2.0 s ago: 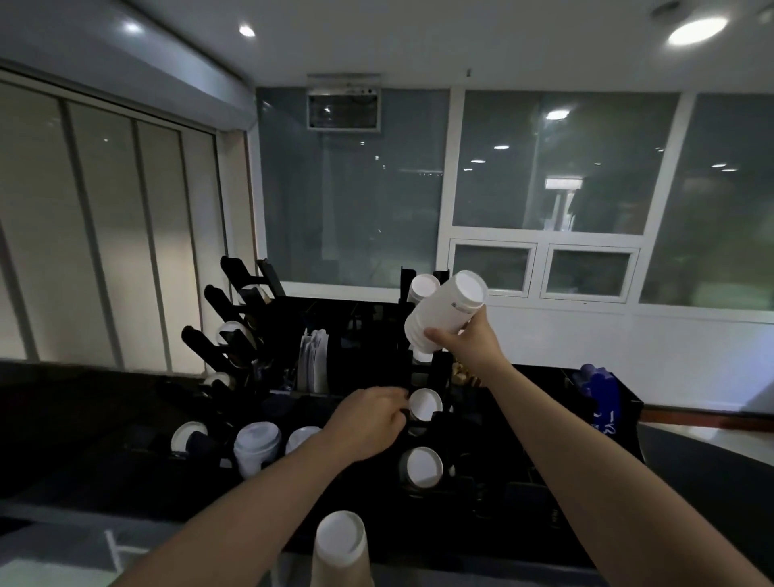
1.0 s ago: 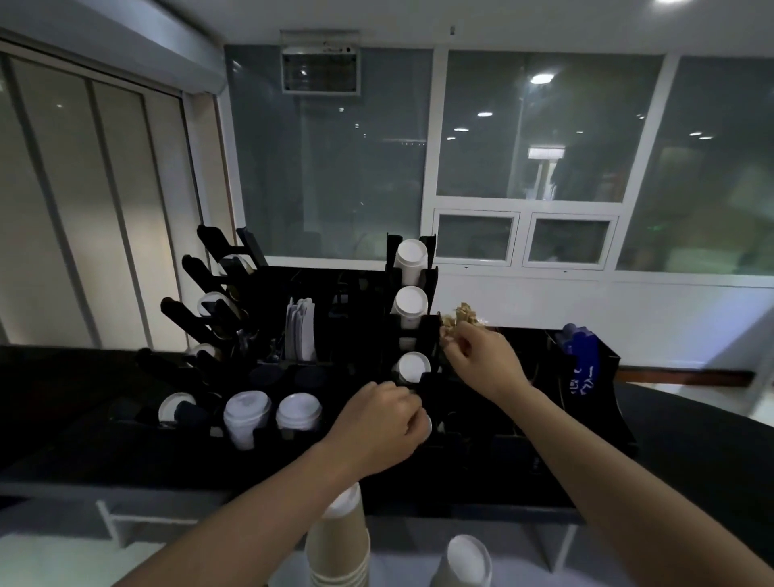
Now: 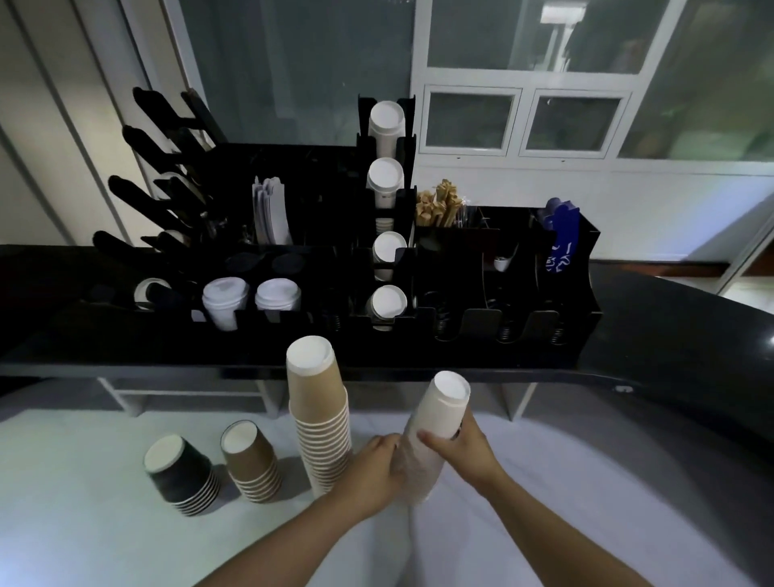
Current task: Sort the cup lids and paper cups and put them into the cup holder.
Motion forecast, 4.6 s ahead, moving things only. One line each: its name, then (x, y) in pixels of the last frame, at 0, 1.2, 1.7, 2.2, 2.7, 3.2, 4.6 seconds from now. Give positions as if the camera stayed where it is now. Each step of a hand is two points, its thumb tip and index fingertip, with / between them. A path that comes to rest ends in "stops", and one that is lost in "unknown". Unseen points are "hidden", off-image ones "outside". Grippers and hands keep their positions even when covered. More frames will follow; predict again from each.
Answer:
white paper cup stack: (440, 411) (492, 332) (483, 322) (525, 298) (523, 316) (480, 232) (386, 232)
white paper cup stack: (417, 471) (459, 423) (451, 416) (448, 421) (440, 455) (435, 450) (435, 450)
left hand: (409, 472)/(406, 442) (486, 412)/(463, 392) (470, 398)/(462, 394) (458, 447)/(439, 397) (449, 484)/(431, 427) (475, 302)/(436, 247) (347, 262)/(361, 241)
right hand: (417, 435)/(439, 402) (464, 363)/(462, 348) (462, 354)/(458, 342) (501, 330)/(511, 306) (499, 355)/(512, 322) (463, 274)/(473, 230) (381, 243)/(389, 198)

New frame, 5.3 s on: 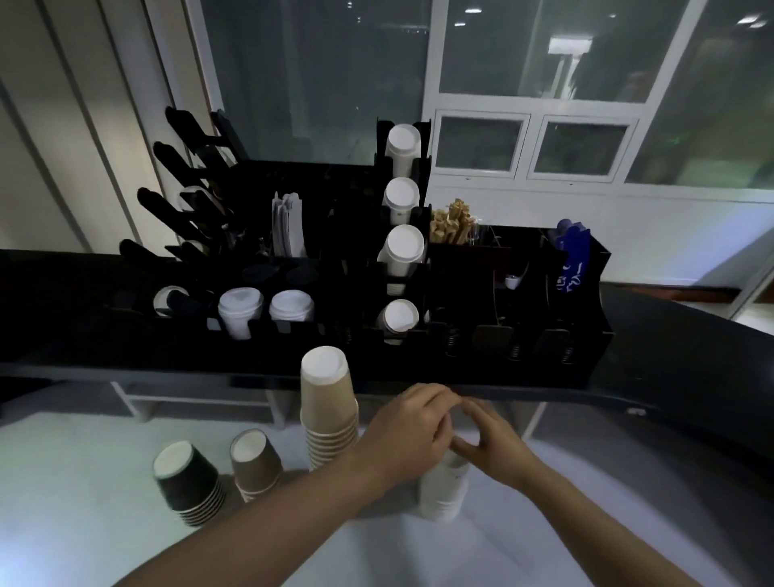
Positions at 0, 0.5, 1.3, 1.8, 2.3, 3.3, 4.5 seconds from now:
white paper cup stack: (444, 484) (444, 478) (485, 315) (435, 262) (397, 284) (385, 300) (385, 300)
short tan paper cup stack: (328, 396) (328, 396) (328, 396) (328, 396) (328, 396) (328, 396) (311, 358)
tall tan paper cup stack: (330, 454) (330, 454) (330, 454) (330, 454) (330, 454) (330, 454) (286, 483)
left hand: (444, 415)/(455, 397) (418, 490)/(420, 466) (424, 313)/(437, 288) (381, 280)/(396, 246) (350, 319)/(364, 312) (330, 335)/(344, 322) (305, 449)/(308, 381)
right hand: (444, 439)/(447, 398) (437, 483)/(441, 428) (472, 308)/(482, 241) (439, 254)/(453, 191) (391, 296)/(394, 236) (367, 352)/(379, 317) (287, 377)/(323, 340)

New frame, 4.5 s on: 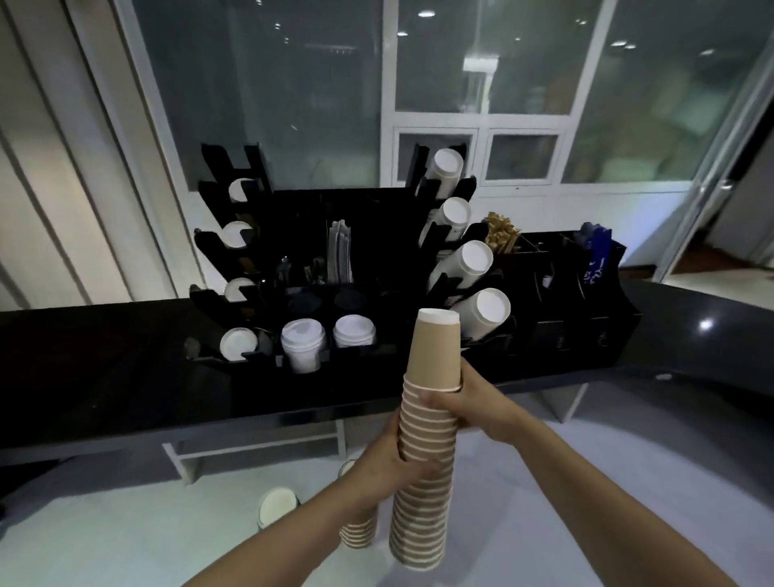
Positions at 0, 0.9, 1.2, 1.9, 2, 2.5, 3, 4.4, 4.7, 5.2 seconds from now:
short tan paper cup stack: (433, 375) (443, 344) (442, 342) (452, 340) (453, 340) (459, 317) (490, 301) (276, 201) (195, 107) (216, 134)
tall tan paper cup stack: (422, 502) (408, 488) (421, 492) (423, 497) (424, 498) (428, 487) (448, 475) (379, 434) stops
left hand: (445, 463)/(422, 399) (451, 437)/(422, 405) (454, 437)/(437, 411) (458, 439)/(444, 410) (457, 441)/(445, 414) (458, 456)/(438, 413) (468, 489)/(433, 431) (286, 249)/(255, 184) (185, 172)/(169, 130) (193, 247)/(211, 225)
right hand: (418, 397)/(427, 357) (422, 396)/(421, 373) (425, 398)/(425, 369) (430, 390)/(434, 362) (428, 388)/(432, 363) (442, 365)/(441, 340) (472, 359)/(484, 313) (272, 182)/(296, 149) (193, 103)/(240, 67) (209, 139)/(239, 102)

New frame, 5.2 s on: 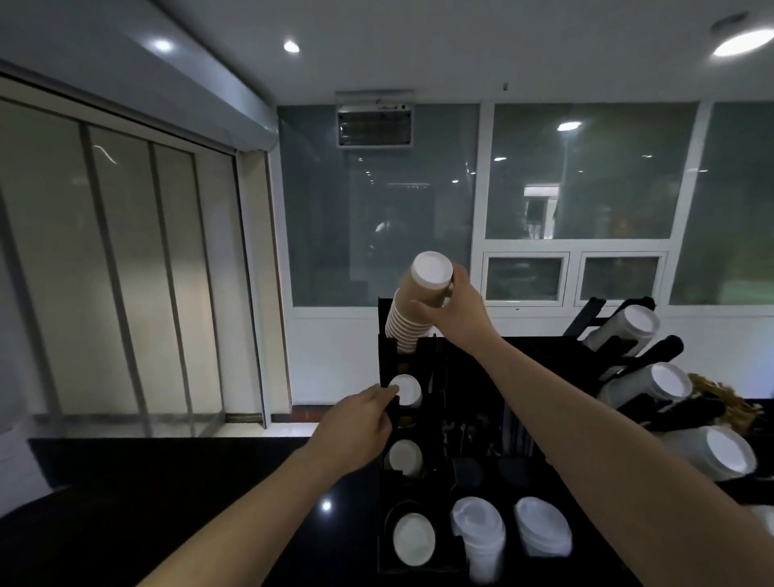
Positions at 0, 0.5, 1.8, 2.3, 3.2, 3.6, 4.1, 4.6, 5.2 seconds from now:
short tan paper cup stack: (417, 300) (405, 320) (406, 312) stops
tall tan paper cup stack: outside outside outside outside hidden (568, 367) (416, 365) (391, 370) (408, 382)
left hand: (382, 415)/(396, 388) (373, 419)/(395, 388) outside outside (645, 509)/(591, 410) (441, 374)/(434, 315) (360, 407)/(367, 372) (377, 435)/(389, 388) (381, 446)/(388, 395)
right hand: (412, 305)/(438, 270) (403, 322)/(407, 298) outside outside (671, 459)/(698, 359) (481, 322)/(519, 242) (395, 337)/(427, 275) (390, 364)/(416, 311) (400, 383)/(424, 329)

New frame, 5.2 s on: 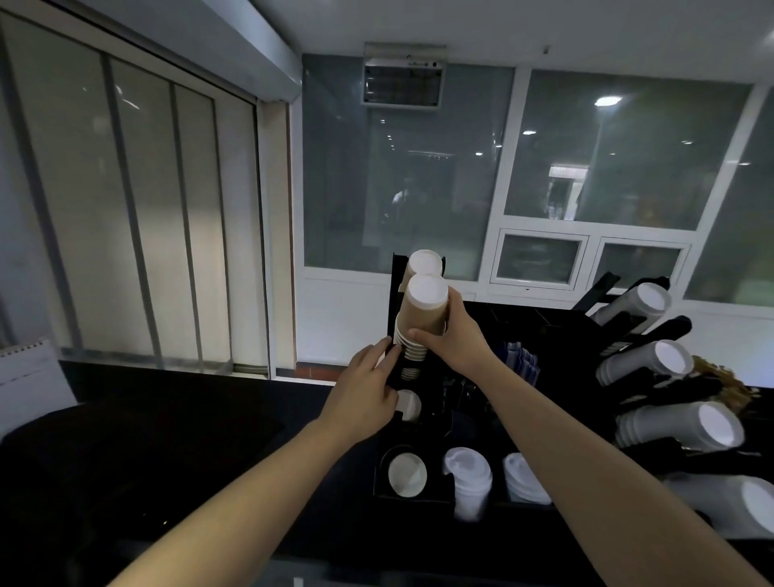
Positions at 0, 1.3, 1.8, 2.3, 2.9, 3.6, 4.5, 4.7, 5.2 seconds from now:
tall tan paper cup stack: (421, 316) (424, 309) (423, 309) (426, 298) (429, 325) (420, 308) (417, 311) (417, 314) (416, 317)
tan paper cup: hidden hidden hidden (428, 285) (437, 282) (425, 247) (423, 259) stops
left hand: (385, 389)/(395, 345) (442, 344)/(419, 302) (441, 343)/(415, 305) (442, 339)/(421, 293) (450, 336)/(431, 294) (438, 335)/(425, 286) (430, 348)/(419, 299) (433, 350)/(419, 304) (432, 349)/(414, 308)
right hand: (408, 333)/(436, 285) (412, 314)/(427, 273) (417, 319)/(419, 279) (418, 288)/(432, 249) (437, 289)/(433, 240) (420, 257)/(428, 211) (400, 311)/(413, 281) (401, 303)/(419, 277) (404, 308)/(413, 284)

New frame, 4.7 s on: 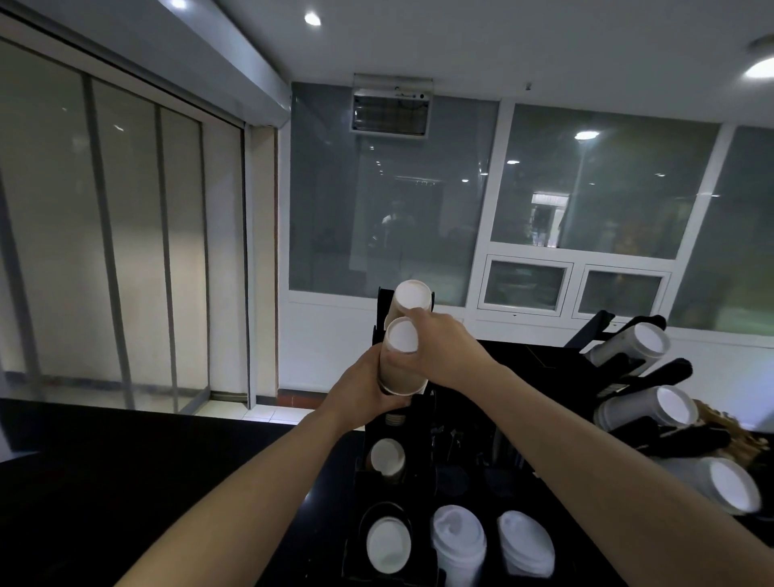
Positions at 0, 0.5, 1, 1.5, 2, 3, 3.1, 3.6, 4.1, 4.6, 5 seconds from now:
tall tan paper cup stack: (403, 361) (402, 365) (400, 378) (401, 364) (411, 357) (411, 359) (411, 358) (403, 361) stops
tan paper cup: (403, 353) (403, 354) (404, 347) (418, 290) (411, 269) (410, 300) stops
left hand: (420, 398)/(405, 346) (419, 398)/(399, 351) (420, 392)/(401, 337) (410, 394)/(408, 337) (410, 394)/(406, 337) (408, 393)/(407, 335) (407, 393)/(404, 335) (407, 392)/(398, 336) (405, 340)/(398, 309) (401, 344)/(406, 323) (385, 365)/(382, 347)
right hand: (384, 348)/(404, 317) (388, 353)/(399, 325) (391, 339)/(407, 312) (414, 283)/(414, 250) (397, 265)/(409, 227) (415, 382)/(416, 322) (417, 377)/(414, 322) (412, 379)/(405, 325) (407, 374)/(418, 321) (420, 372)/(421, 330) (442, 391)/(444, 366)

